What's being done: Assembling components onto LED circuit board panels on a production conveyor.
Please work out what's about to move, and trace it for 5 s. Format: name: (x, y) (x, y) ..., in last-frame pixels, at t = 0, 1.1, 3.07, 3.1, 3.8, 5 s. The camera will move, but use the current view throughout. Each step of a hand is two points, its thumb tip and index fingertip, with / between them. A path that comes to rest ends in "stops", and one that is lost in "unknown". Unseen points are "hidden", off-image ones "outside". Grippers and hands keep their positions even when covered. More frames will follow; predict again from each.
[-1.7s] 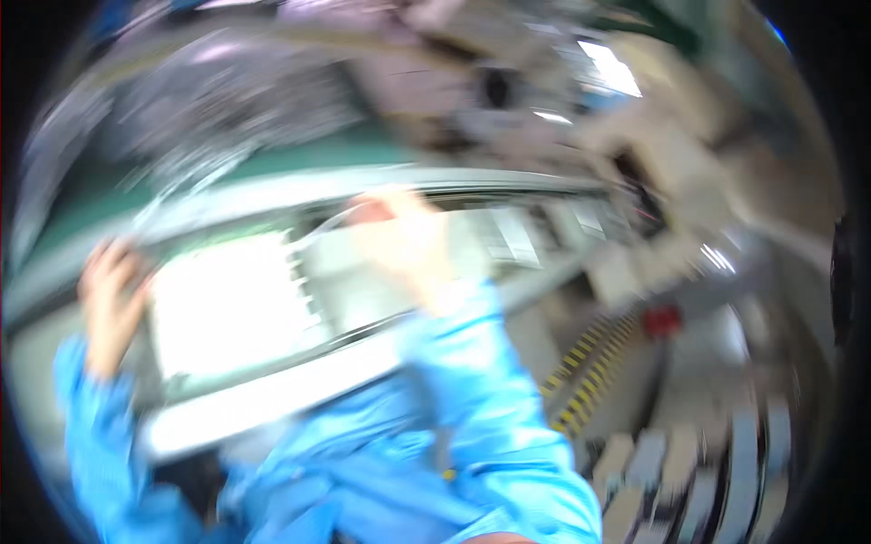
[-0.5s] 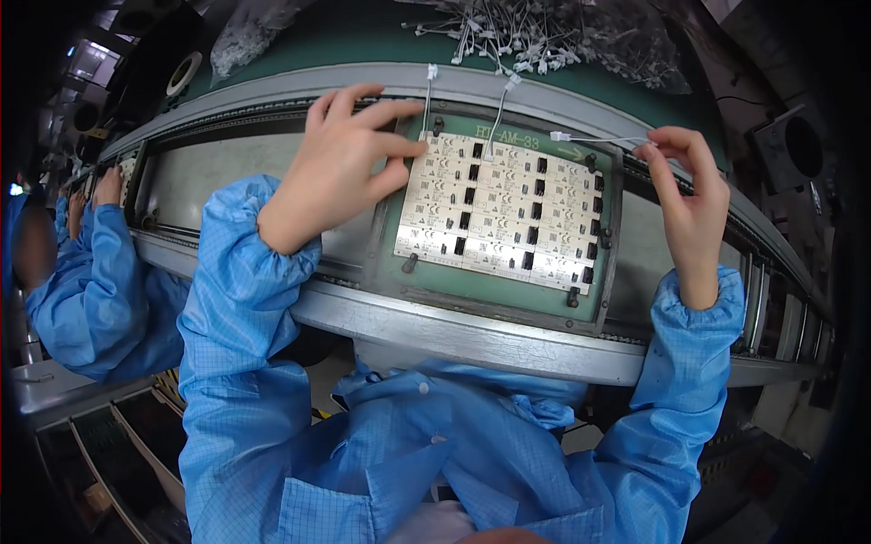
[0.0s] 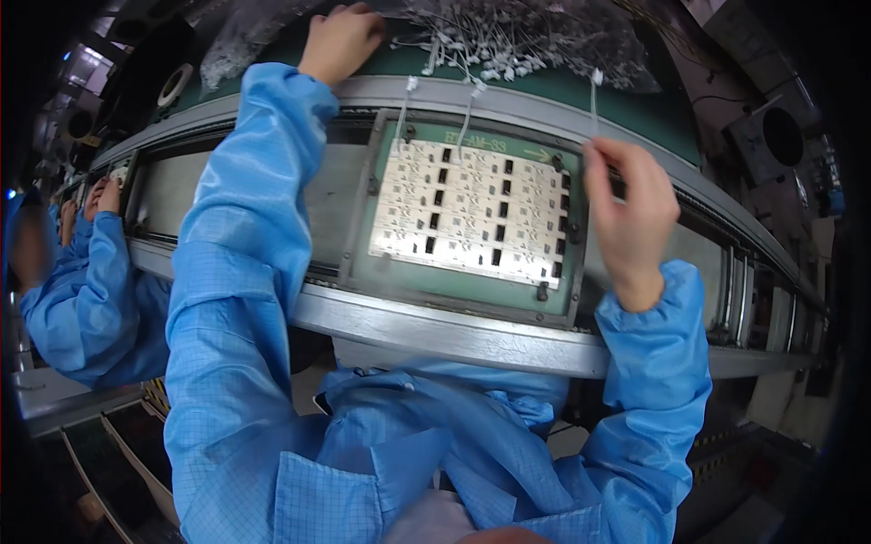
white connector wire: (595, 109) (532, 138) (522, 137) stops
white connector wire: hidden (412, 77) (402, 141) (401, 138) (395, 150) (395, 150)
white connector wire: hidden hidden (595, 194) (594, 190) (569, 148) (474, 144)
left hand: (381, 36)/(379, 30) (397, 114)/(401, 101) (380, 182)/(386, 177) (380, 179)/(385, 175) (378, 87)/(379, 80) (327, 89)/(325, 82)
right hand: (595, 154)/(599, 143) (550, 195)/(540, 186) (634, 197)/(632, 193) (635, 195)/(634, 192) (581, 187)/(572, 161) (476, 188)/(473, 181)

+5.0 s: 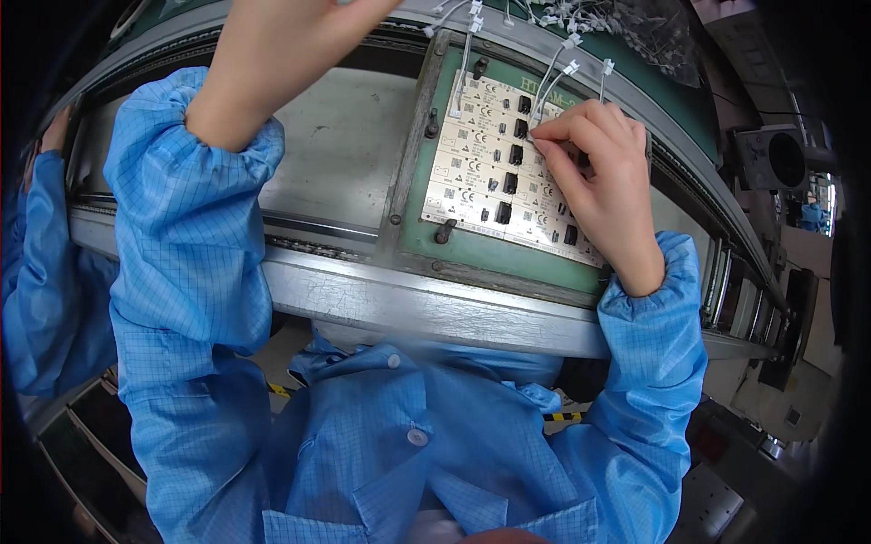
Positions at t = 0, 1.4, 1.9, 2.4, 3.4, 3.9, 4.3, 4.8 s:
white connector wire: (406, 23) (501, 124) (460, 94) stops
white connector wire: hidden hidden hidden (671, 150) (605, 130) (601, 133) (598, 124) (600, 141)
white connector wire: hidden hidden hidden hidden hidden hidden (530, 63) (463, 120)
left hand: outside (445, 167)/(460, 160) (406, 133)/(418, 125) (402, 133)/(419, 123) outside outside (475, 20)/(483, 4) (431, 162)/(441, 157)

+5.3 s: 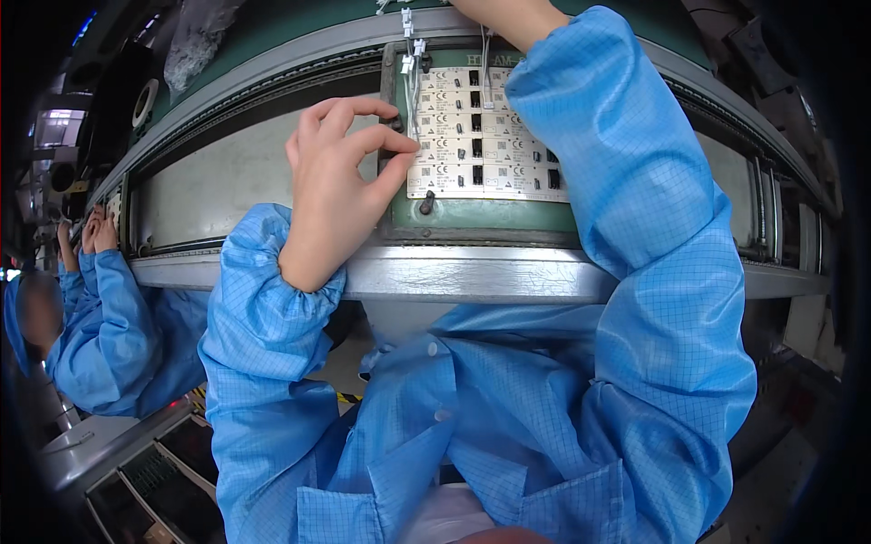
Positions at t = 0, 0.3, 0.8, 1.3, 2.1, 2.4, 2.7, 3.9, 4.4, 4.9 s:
white connector wire: (410, 103) (403, 107) (407, 106) (404, 123) stops
white connector wire: hidden hidden hidden (530, 62) (485, 83) (494, 85) (498, 83) (486, 90) stops
white connector wire: hidden hidden hidden hidden (375, 54) (358, 75) (382, 72) (413, 137) (417, 141) (412, 144)
left hand: (399, 160)/(403, 153) (398, 157)/(403, 149) (396, 158)/(403, 150) (408, 44)/(414, 26) (326, 50)/(336, 39) (340, 100)/(338, 84) (344, 105)/(341, 91) (397, 191)/(404, 187) (398, 201)/(408, 184) (290, 14)/(294, 10)
right hand: outside outside outside (573, 92)/(558, 64) (502, 130)/(500, 125) (514, 133)/(509, 127) (518, 129)/(509, 120) outside outside (593, 100)/(592, 88)

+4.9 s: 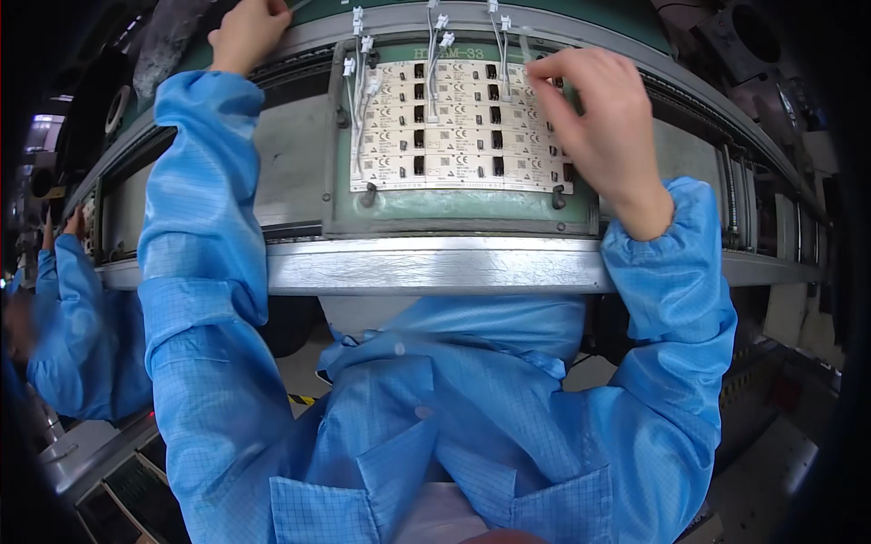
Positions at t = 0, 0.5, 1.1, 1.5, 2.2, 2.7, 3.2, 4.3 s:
white connector wire: (525, 49) (506, 81) stops
white connector wire: hidden hidden (404, 50) (449, 47) (424, 60) (440, 96) (440, 92) (434, 97)
white connector wire: hidden hidden hidden hidden hidden hidden (562, 37) (512, 74)
left hand: (270, 14)/(274, 11) outside (413, 96)/(412, 84) (439, 129)/(441, 116) (421, 130)/(422, 122) (415, 150)/(414, 146) (427, 168)/(434, 147) outside
right hand: (543, 82)/(541, 70) (528, 122)/(526, 118) (529, 142)/(524, 128) outside outside (570, 7)/outside (594, 71)/(580, 56) (524, 150)/(520, 139)

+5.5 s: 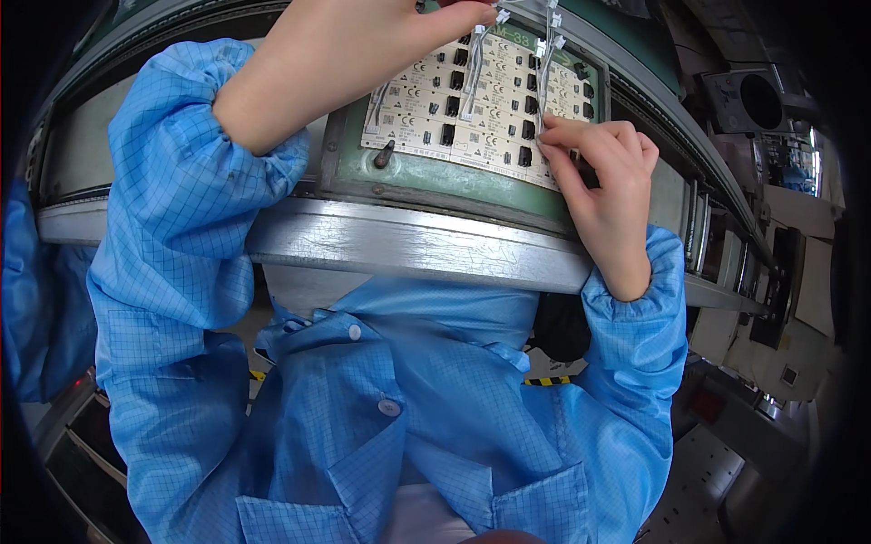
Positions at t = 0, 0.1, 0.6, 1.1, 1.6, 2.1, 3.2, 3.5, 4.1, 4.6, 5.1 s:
white connector wire: (550, 27) (550, 27) (550, 27) (550, 27) (550, 27) (550, 27) (550, 27) (550, 27) (555, 41) (557, 53) (541, 49)
white connector wire: (514, 7) (517, 8) (530, 14) (482, 70) (455, 86) (431, 78) (470, 101) stops
white connector wire: hidden hidden hidden hidden hidden hidden (532, 155) (549, 148) (585, 136) stops
left hand: (484, 13)/outside (489, 16)/outside (508, 22)/(501, 5) (457, 117)/(476, 113) (423, 145)/(435, 138) (404, 131)/(416, 124) outside outside (536, 42)/(547, 34) (537, 48)/(550, 48) outside
right hand: (552, 149)/(550, 138) (551, 148)/(552, 138) (557, 150)/(557, 137) (593, 16)/(585, 2) outside (649, 47)/(649, 42) (555, 183)/(551, 168) (592, 162)/(566, 133) (578, 48)/(566, 32) (581, 63)/(577, 59) (589, 66)/(573, 55)

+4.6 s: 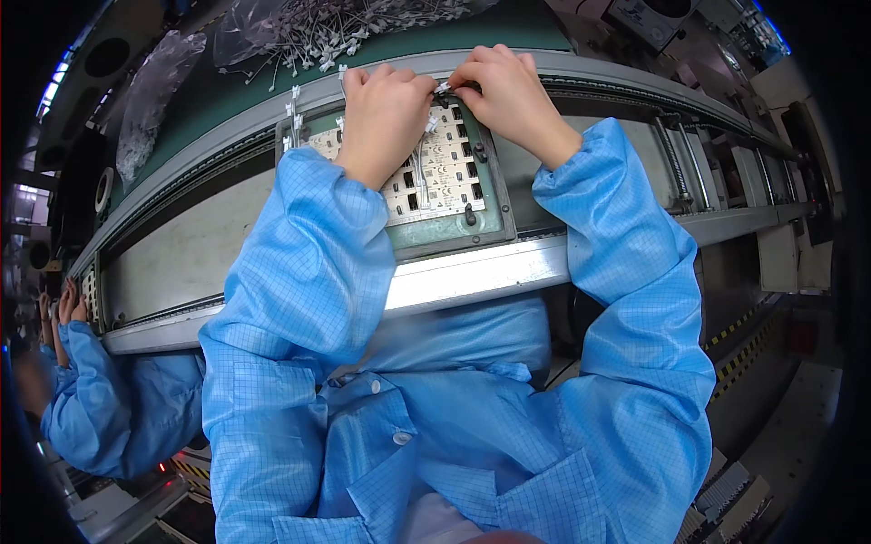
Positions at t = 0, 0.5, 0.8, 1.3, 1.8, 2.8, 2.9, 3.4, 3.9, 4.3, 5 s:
white connector wire: (435, 92) (418, 99) (415, 98) (418, 99) (418, 100) (422, 96) (423, 95) (423, 95) hidden hidden hidden
left hand: (416, 100)/(427, 93) (363, 72)/(350, 60) (360, 90)/(351, 84) (366, 81)/(348, 67) (365, 85)/(354, 81) (386, 102)/(394, 90) (385, 107)/(393, 96) (381, 103)/(393, 96) (374, 94)/(374, 86) (367, 98)/(369, 89) (307, 96)/(295, 91)
right hand: (460, 86)/(458, 84) (465, 85)/(450, 85) (461, 85)/(447, 84) (456, 85)/(450, 85) (456, 85)/(448, 84) (460, 79)/(459, 81) (460, 78)/(458, 79) (462, 74)/(456, 73) (399, 96)/(407, 97) (387, 101)/(392, 98) (398, 81)/(402, 71)

